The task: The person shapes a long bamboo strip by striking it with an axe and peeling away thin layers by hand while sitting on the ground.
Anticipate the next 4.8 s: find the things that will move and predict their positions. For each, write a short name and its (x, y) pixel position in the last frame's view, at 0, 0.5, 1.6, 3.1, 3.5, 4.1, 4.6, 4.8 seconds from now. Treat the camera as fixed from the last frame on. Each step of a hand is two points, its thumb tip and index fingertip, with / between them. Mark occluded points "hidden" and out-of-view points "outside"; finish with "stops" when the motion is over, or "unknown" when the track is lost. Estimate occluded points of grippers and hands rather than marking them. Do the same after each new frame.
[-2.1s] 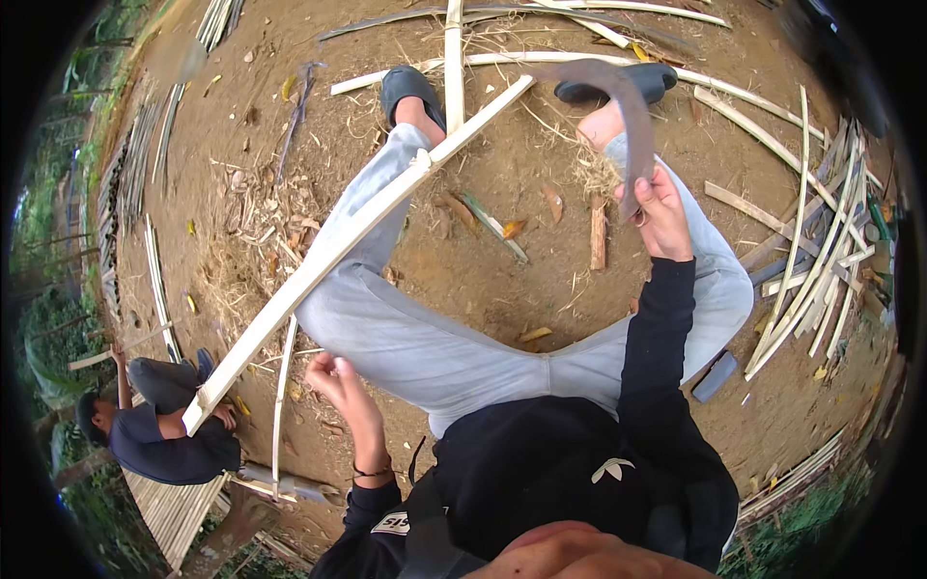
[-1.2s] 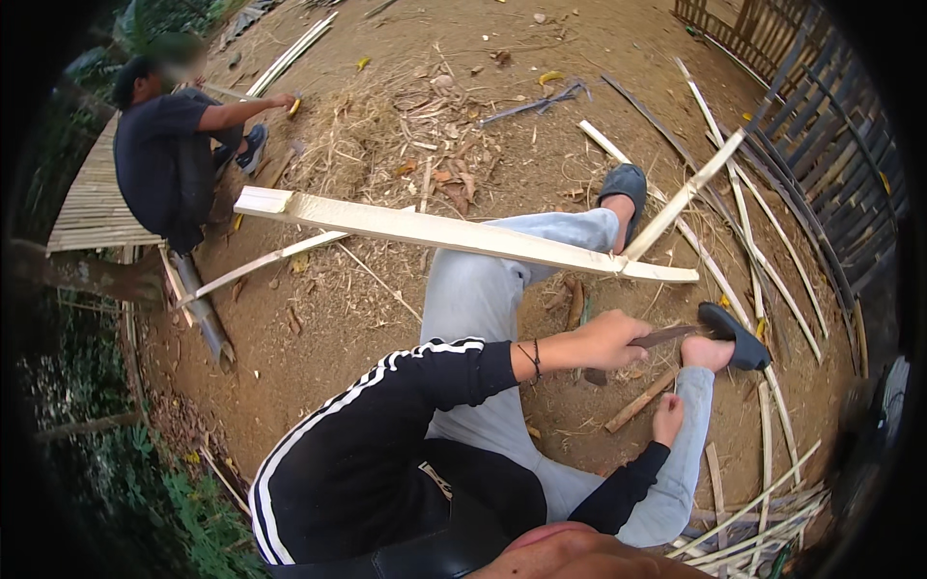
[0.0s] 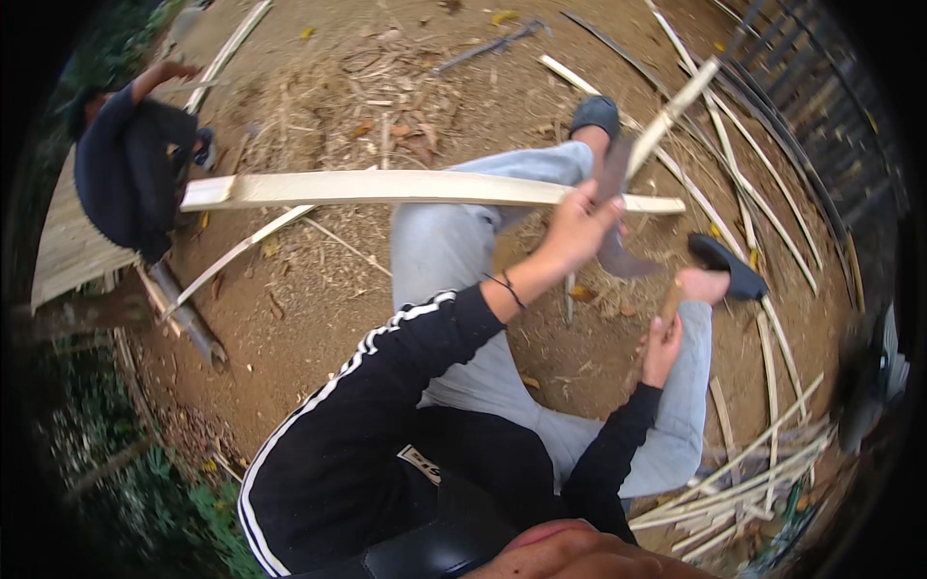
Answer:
curved rusty sickle: (608, 220) (608, 270) (283, 303) hidden (370, 303) stops
short brown wooden stick: (662, 321) (665, 346) (237, 258) (352, 309) stops
left hand: (623, 204)/(621, 198) (628, 288)/(635, 282) (296, 307)/(293, 294) (401, 162)/(399, 180) (259, 186)/(241, 183) (245, 191)/(235, 188) (248, 203)/(236, 200) (249, 198)/(234, 194)
right hand: (656, 319)/(670, 310) (664, 360)/(693, 333) (675, 347)/(683, 323) (621, 365)/(630, 350) stops

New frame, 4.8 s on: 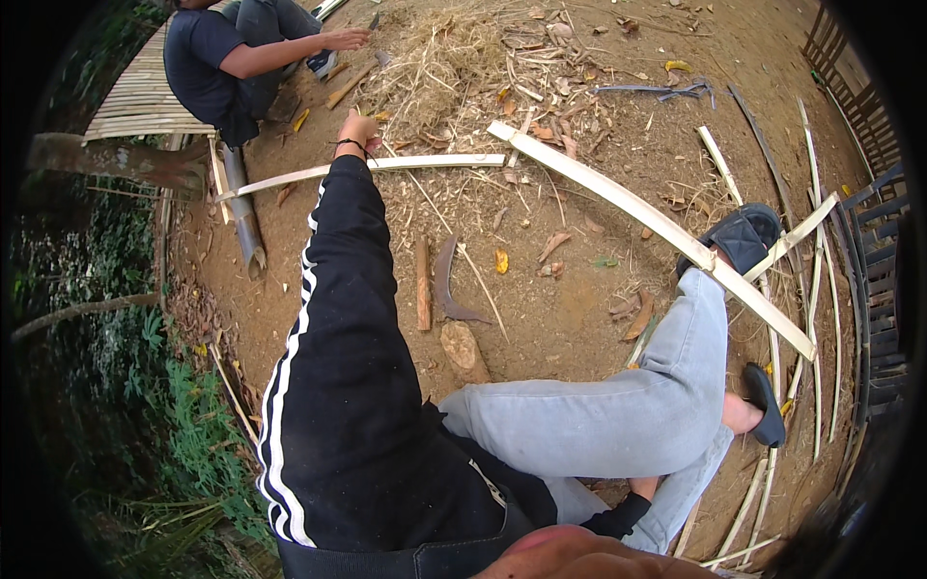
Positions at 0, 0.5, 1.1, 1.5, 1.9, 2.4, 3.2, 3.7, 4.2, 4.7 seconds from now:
long pale bamboo strip: (663, 226) (663, 226) (663, 226) (663, 226) (663, 226) (663, 226) (664, 234) (660, 194) (838, 289) (828, 382)
small wooden-handled axe: (355, 83) (355, 83) (355, 83) (361, 89) (357, 91) (430, 46) (780, 428) (716, 536) (704, 489) (691, 457)
left hand: (366, 124)/(350, 111) (380, 129)/(357, 117) (351, 157)/(323, 139) (360, 96)/(362, 77) (358, 105)/(354, 85) (446, 59)/(430, 56) (643, 204)/(628, 209) (601, 120)/(616, 130) unknown
right hand: (637, 446)/(645, 435) (638, 445)/(647, 434) (635, 448)/(644, 438) (626, 455)/(637, 446) (631, 451)/(640, 449) (699, 441)/(709, 430) (753, 433)/(766, 427) (702, 516)/(720, 504) (688, 500)/(710, 477) (704, 492)/(684, 452)

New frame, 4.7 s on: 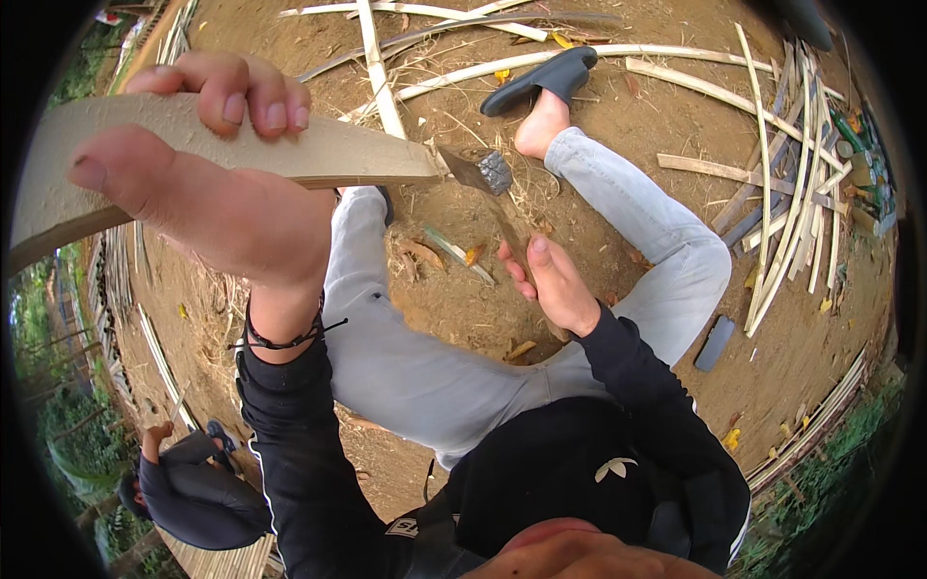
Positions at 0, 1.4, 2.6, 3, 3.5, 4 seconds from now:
long pale bamboo strip: (297, 148) (247, 188) (247, 162) (255, 83) (342, 83) (214, 117)
small wooden-handled axe: (513, 239) (523, 242) (497, 208) (512, 202) (541, 206) (509, 203)
right hand: (536, 238)/(501, 252) (557, 245)/(527, 281) (523, 197)/(502, 243) (534, 212)/(533, 237) (547, 200)/(551, 235) (525, 219)/(519, 245)

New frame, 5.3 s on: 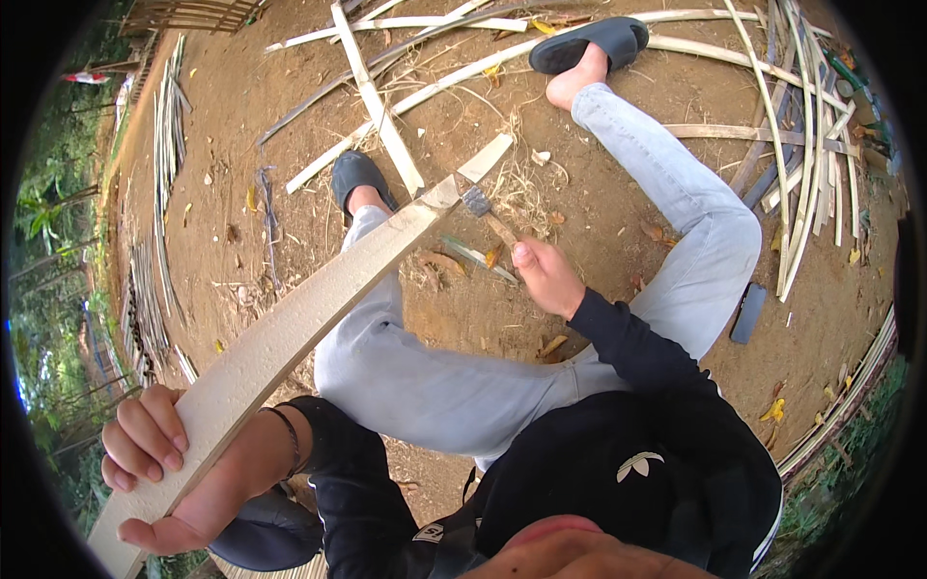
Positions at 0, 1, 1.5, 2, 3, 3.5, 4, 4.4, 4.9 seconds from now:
long pale bamboo strip: (322, 301) (381, 333) (401, 348) (436, 346) (373, 343) (356, 348) (221, 395) (233, 360) (671, 62)
small wooden-handled axe: (501, 232) (500, 295) (514, 293) (528, 306) (565, 251) (522, 296) (553, 216) (560, 163) hidden
left hand: (148, 552)/(134, 486) outside/(240, 544) outside/(267, 564) outside outside/(240, 521) (248, 567)/(238, 505) (204, 473)/(185, 429) (188, 481)/(179, 439) (365, 230)/(418, 203)
right hand: (512, 252)/(518, 261) (519, 301)/(541, 297) (538, 288)/(553, 298) (537, 338)/(548, 324) (572, 253)/(576, 279) (526, 298)/(535, 279) (538, 223)/(541, 230) (551, 139)/(551, 103) unknown

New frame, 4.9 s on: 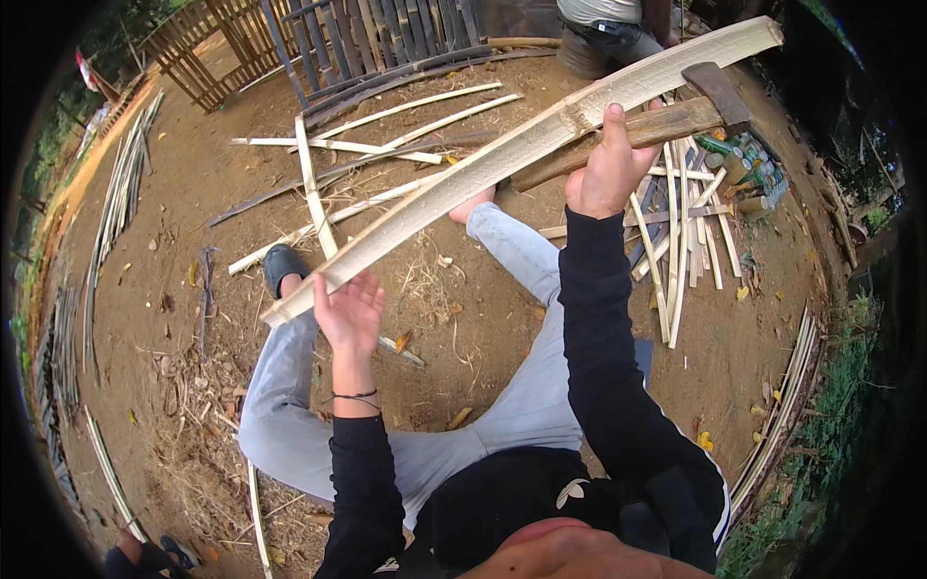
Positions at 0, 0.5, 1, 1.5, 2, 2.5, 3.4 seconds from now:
long pale bamboo strip: (500, 156) (389, 111) (289, 236) (282, 233) (280, 238) (320, 281) (295, 276)
small wooden-handled axe: (637, 133) (472, 75) (401, 186) (443, 318) (457, 322) (427, 318) (427, 298)
left hand: (313, 277)/(350, 269) (289, 213)/(310, 170) (188, 172)/(214, 142) (162, 170)/(186, 146) (165, 189)/(186, 178) (211, 296)/(212, 264) (205, 282)/(194, 269)
right hand: (609, 109)/(639, 99) (395, 113)/(399, 71) (384, 215)/(381, 205) (442, 330)/(449, 323) (446, 325)/(452, 330) (426, 317)/(433, 326) (427, 302)/(439, 314)

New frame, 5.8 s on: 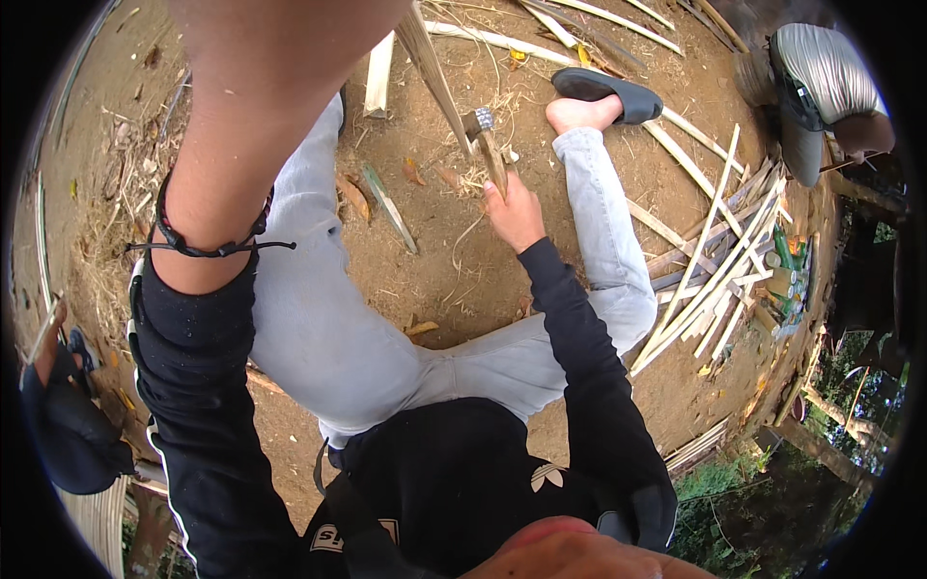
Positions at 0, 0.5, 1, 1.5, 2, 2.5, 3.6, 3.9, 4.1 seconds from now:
long pale bamboo strip: (413, 32) (417, 26) (421, 20) (334, 54) (400, 64) (355, 120) hidden hidden hidden
small wooden-handled axe: (495, 165) (501, 175) (559, 187) (533, 161) (497, 199) (487, 193) (502, 184) (501, 196) (502, 200)
right hand: (495, 181)/(503, 183) (492, 192)/(501, 192) (511, 193)/(522, 185) (515, 184)/(516, 186) (489, 209)/(493, 224) (487, 204)/(484, 220) (499, 203)/(514, 200) (493, 211)/(510, 203) (493, 211)/(510, 203)

